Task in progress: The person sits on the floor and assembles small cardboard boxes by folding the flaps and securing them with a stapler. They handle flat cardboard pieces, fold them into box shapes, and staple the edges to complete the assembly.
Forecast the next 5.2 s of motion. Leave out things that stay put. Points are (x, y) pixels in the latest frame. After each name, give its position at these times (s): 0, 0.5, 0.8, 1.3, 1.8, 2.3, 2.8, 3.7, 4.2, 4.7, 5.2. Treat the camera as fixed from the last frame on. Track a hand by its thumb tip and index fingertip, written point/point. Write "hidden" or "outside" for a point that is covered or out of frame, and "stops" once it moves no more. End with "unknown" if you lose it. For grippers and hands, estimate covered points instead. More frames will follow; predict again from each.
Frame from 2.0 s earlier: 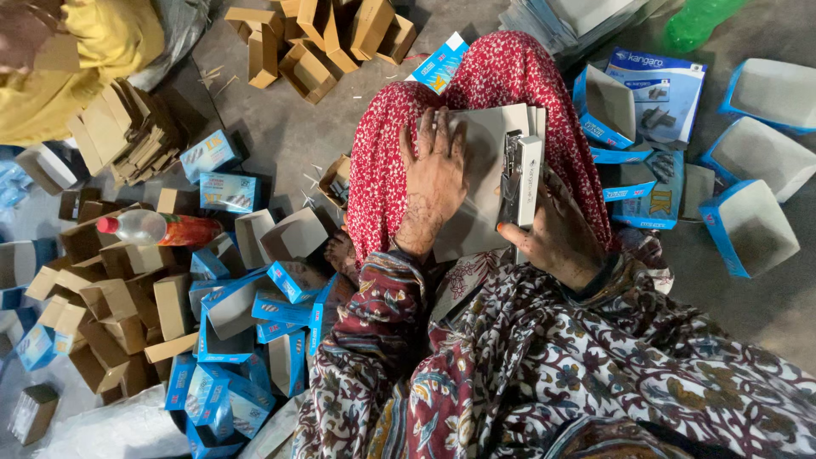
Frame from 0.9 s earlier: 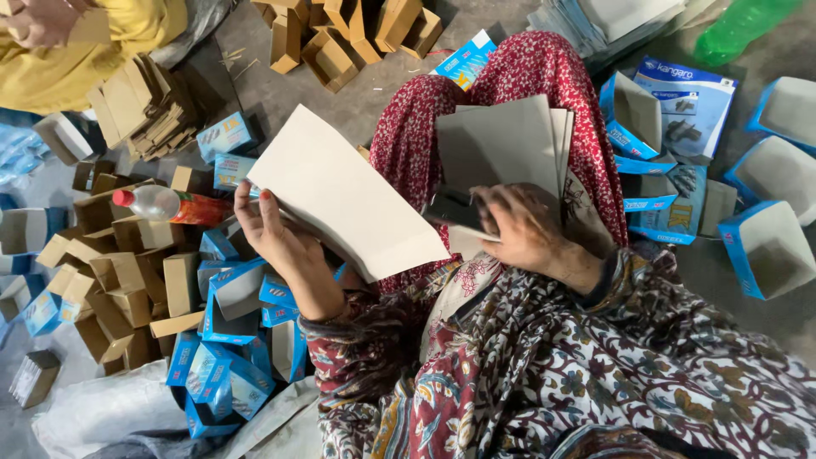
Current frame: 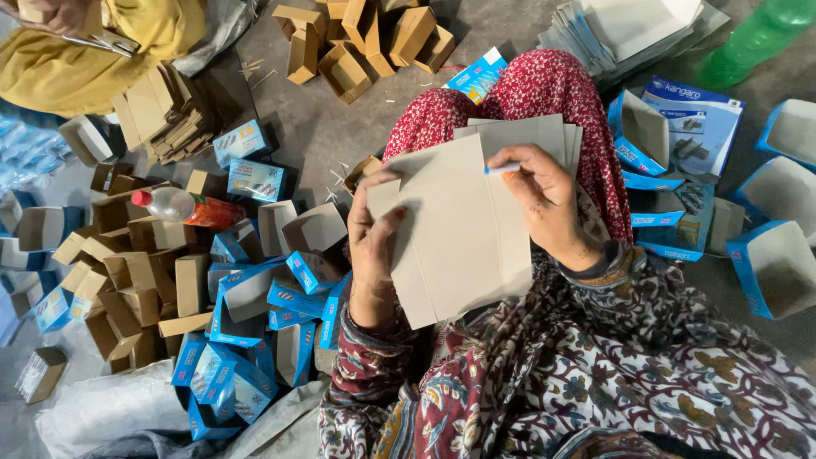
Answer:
metal plier stapler: hidden hidden hidden hidden hidden hidden hidden (496, 254) (535, 238) (510, 246) (496, 241)
blue and grey folding cardboard box: (449, 232) (463, 221) (480, 232) (493, 237) (495, 240) (493, 239) (459, 241) (405, 245) (401, 238) (426, 237) (431, 239)
left hand: (397, 221)/(393, 183) (407, 180)/(418, 158) (420, 191)/(412, 154) (441, 218)/(449, 180) (435, 197)/(462, 185) (440, 220)/(454, 175) (384, 208)/(442, 183) (360, 274)/(398, 208) (399, 304)/(408, 220) (433, 299)/(431, 222) (445, 304)/(441, 226)
right hand: (505, 171)/(495, 157) (486, 159)/(464, 150) (464, 181)/(469, 148) (470, 204)/(484, 182) (466, 206)/(484, 185) (469, 194)/(486, 175) (513, 168)/(519, 148) (531, 270)/(508, 221) (576, 292)/(505, 247) (549, 297)/(477, 267) (525, 302)/(488, 281)

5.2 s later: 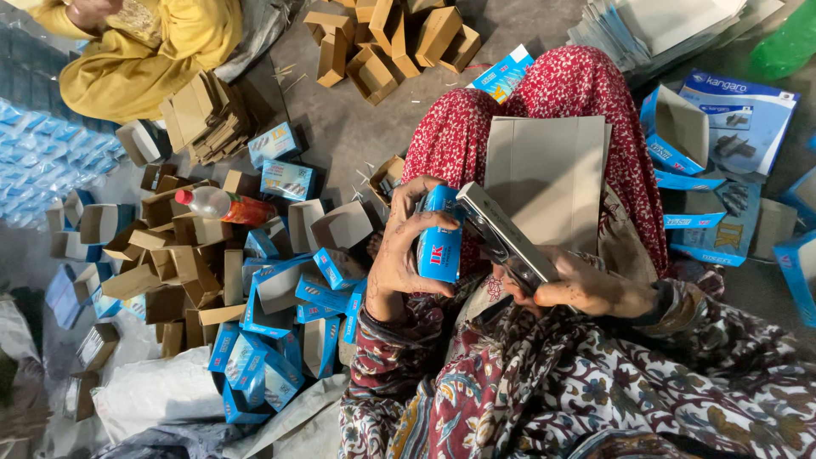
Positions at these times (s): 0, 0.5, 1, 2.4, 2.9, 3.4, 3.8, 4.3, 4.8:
metal plier stapler: (507, 240) (507, 252) (496, 265) (496, 238) (499, 256) hidden hidden hidden hidden
blue and grey folding cardboard box: (441, 237) (435, 224) (431, 217) (356, 213) (436, 181) (507, 243) (518, 245) (487, 236) (481, 253)
left hand: (455, 302)/(451, 224) (433, 285)/(441, 185) (421, 277)/(439, 204) (297, 257)/(280, 176) (377, 247)/(335, 188) (452, 254)/(447, 195) (487, 242)/(479, 176) (445, 227)/(453, 184) (439, 207)/(448, 198)
right hand: (536, 302)/(499, 280) (538, 319)/(490, 277) (538, 323)/(489, 293) (511, 270)/(509, 211) (537, 222)/(502, 201) (537, 199)/(540, 194) (527, 190)/(513, 179) (548, 174)/(510, 161) (494, 208)/(494, 194)

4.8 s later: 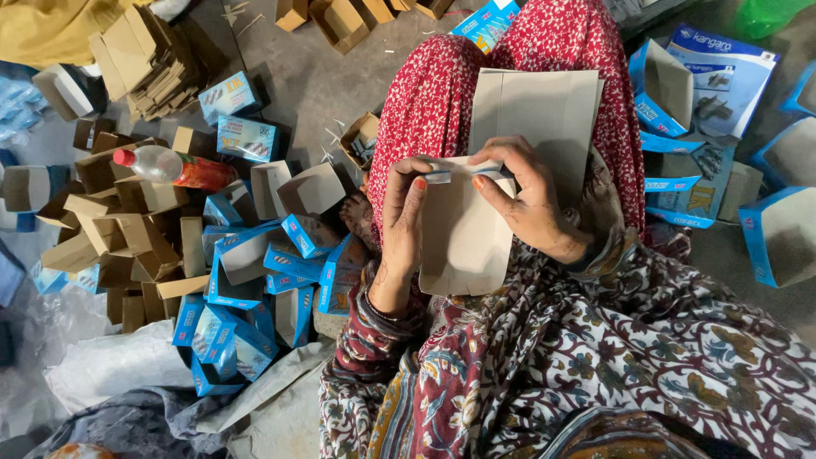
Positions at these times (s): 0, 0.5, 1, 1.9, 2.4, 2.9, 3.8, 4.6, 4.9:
metal plier stapler: hidden hidden hidden (484, 230) (518, 207) (497, 224) (488, 234) (478, 245) (493, 223)
blue and grey folding cardboard box: (464, 229) (462, 247) (456, 246) (367, 216) (383, 209) (406, 215) (412, 206) (424, 195) (386, 159)
left hand: (419, 181)/(428, 171) (407, 207)/(435, 188) (397, 204)/(440, 177) (293, 211)/(346, 160) (362, 245)/(382, 180) (393, 273)/(405, 195) (413, 263)/(422, 178) (418, 250)/(433, 168) (362, 189)/(355, 110)
right hand: (477, 182)/(478, 166) (450, 203)/(459, 191) (454, 196)/(457, 182) (516, 247)/(493, 197) (567, 245)/(493, 225) (529, 272)/(471, 249) (517, 292)/(469, 259) (483, 291)/(482, 279) (507, 279)/(463, 246)

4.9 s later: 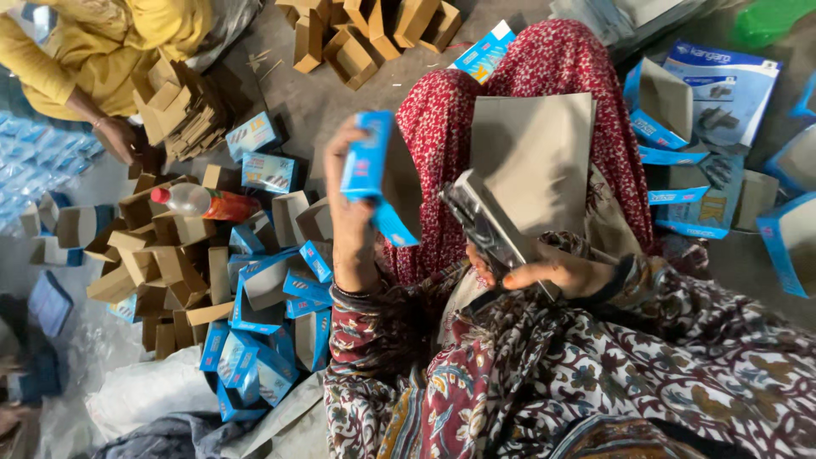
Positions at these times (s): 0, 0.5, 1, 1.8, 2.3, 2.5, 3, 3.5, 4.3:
metal plier stapler: (495, 233) (551, 182) (596, 167) (483, 226) hidden hidden hidden hidden hidden
blue and grey folding cardboard box: (380, 176) (687, 184) (723, 221) stops
blue and grey folding cardboard box: (530, 166) (530, 166) (534, 163) (383, 135) (482, 215) (485, 222) (492, 216) (497, 229) (499, 239)
left hand: (367, 204)/(362, 132) (510, 184)/(488, 133) (544, 216)/(531, 164) (337, 173)/(314, 158) (430, 207)/(416, 170) (423, 219)/(410, 178) (437, 182)/(446, 154) (436, 181)/(440, 160) (439, 184)/(453, 157)
right hand: (512, 288)/(469, 257) (537, 230)/(528, 196) (566, 206)/(572, 169) (494, 251)/(490, 198) (537, 165)/(527, 139) (526, 159)/(516, 147) (496, 178)/(490, 159) (483, 184)/(481, 154) (468, 182)/(475, 172)

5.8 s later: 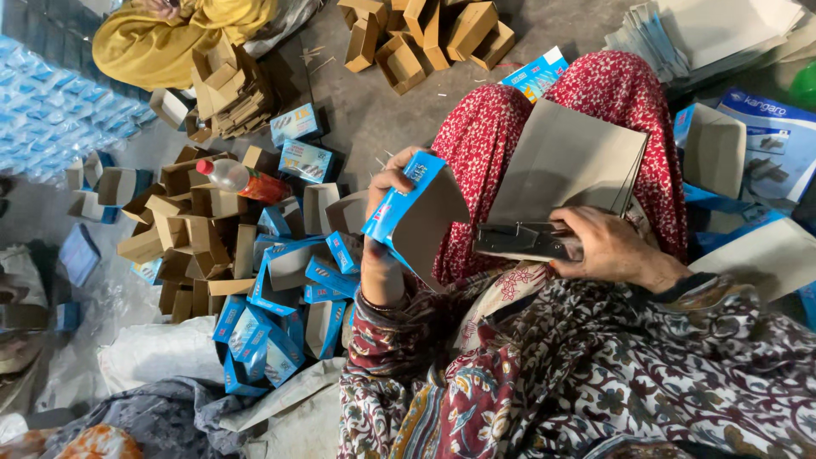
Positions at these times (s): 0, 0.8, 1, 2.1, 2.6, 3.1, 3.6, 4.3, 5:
metal plier stapler: (527, 242) (543, 251) (530, 244) (515, 263) (509, 266) (505, 265) (503, 268) (509, 244) (504, 256)
blue and grey folding cardboard box: (416, 217) (453, 224) (458, 226) (454, 218) (452, 211) (453, 213) (456, 213) (384, 187) (538, 181)
left hand: (374, 248)/(409, 190) (451, 289)/(458, 212) (460, 290)/(465, 214) (443, 269)/(468, 208) (434, 259)/(463, 207) (427, 257)/(464, 206) (429, 259)/(468, 208) (342, 224)/(306, 162) (468, 215)/(477, 179)
right hand: (555, 261)/(554, 215) (577, 304)/(507, 266) (561, 296)/(509, 273) (541, 324)/(499, 292) (543, 325)/(497, 287) (537, 320)/(497, 291) (522, 320)/(505, 302) (530, 274)/(527, 215) (521, 273)/(516, 235)

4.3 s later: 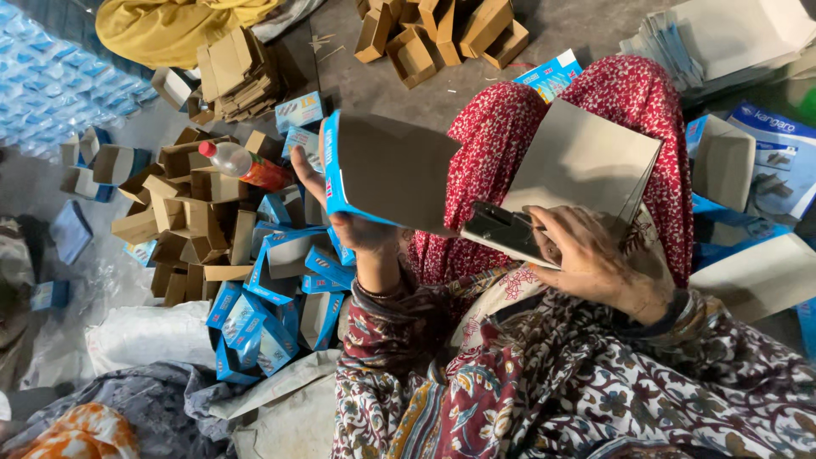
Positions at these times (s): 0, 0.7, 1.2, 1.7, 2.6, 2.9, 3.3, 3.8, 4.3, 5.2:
metal plier stapler: (513, 236) (507, 248) hidden hidden hidden hidden hidden hidden (537, 251) (551, 233)
blue and grey folding cardboard box: (389, 173) (545, 172) (545, 215) (527, 224) (532, 247) (536, 254) (531, 259) (514, 249) (449, 212) (404, 210)
left hand: (346, 211)/(310, 146) (473, 205)/(484, 168) (484, 189)/(487, 167) (486, 202)/(473, 169) (486, 190)/(500, 186) (495, 194)/(505, 179) (476, 218)/(509, 198) (452, 205)/(497, 187) (369, 185)/(417, 152) (361, 230)/(387, 177)
right hand: (533, 266)/(532, 207) (524, 265)/(521, 226) (566, 198)/(558, 164) (565, 185)/(548, 171) (556, 196)/(552, 179) (537, 208)/(546, 185) (521, 211)/(535, 197) (521, 203)/(526, 180) (537, 281)/(527, 219) (591, 263)/(533, 234)

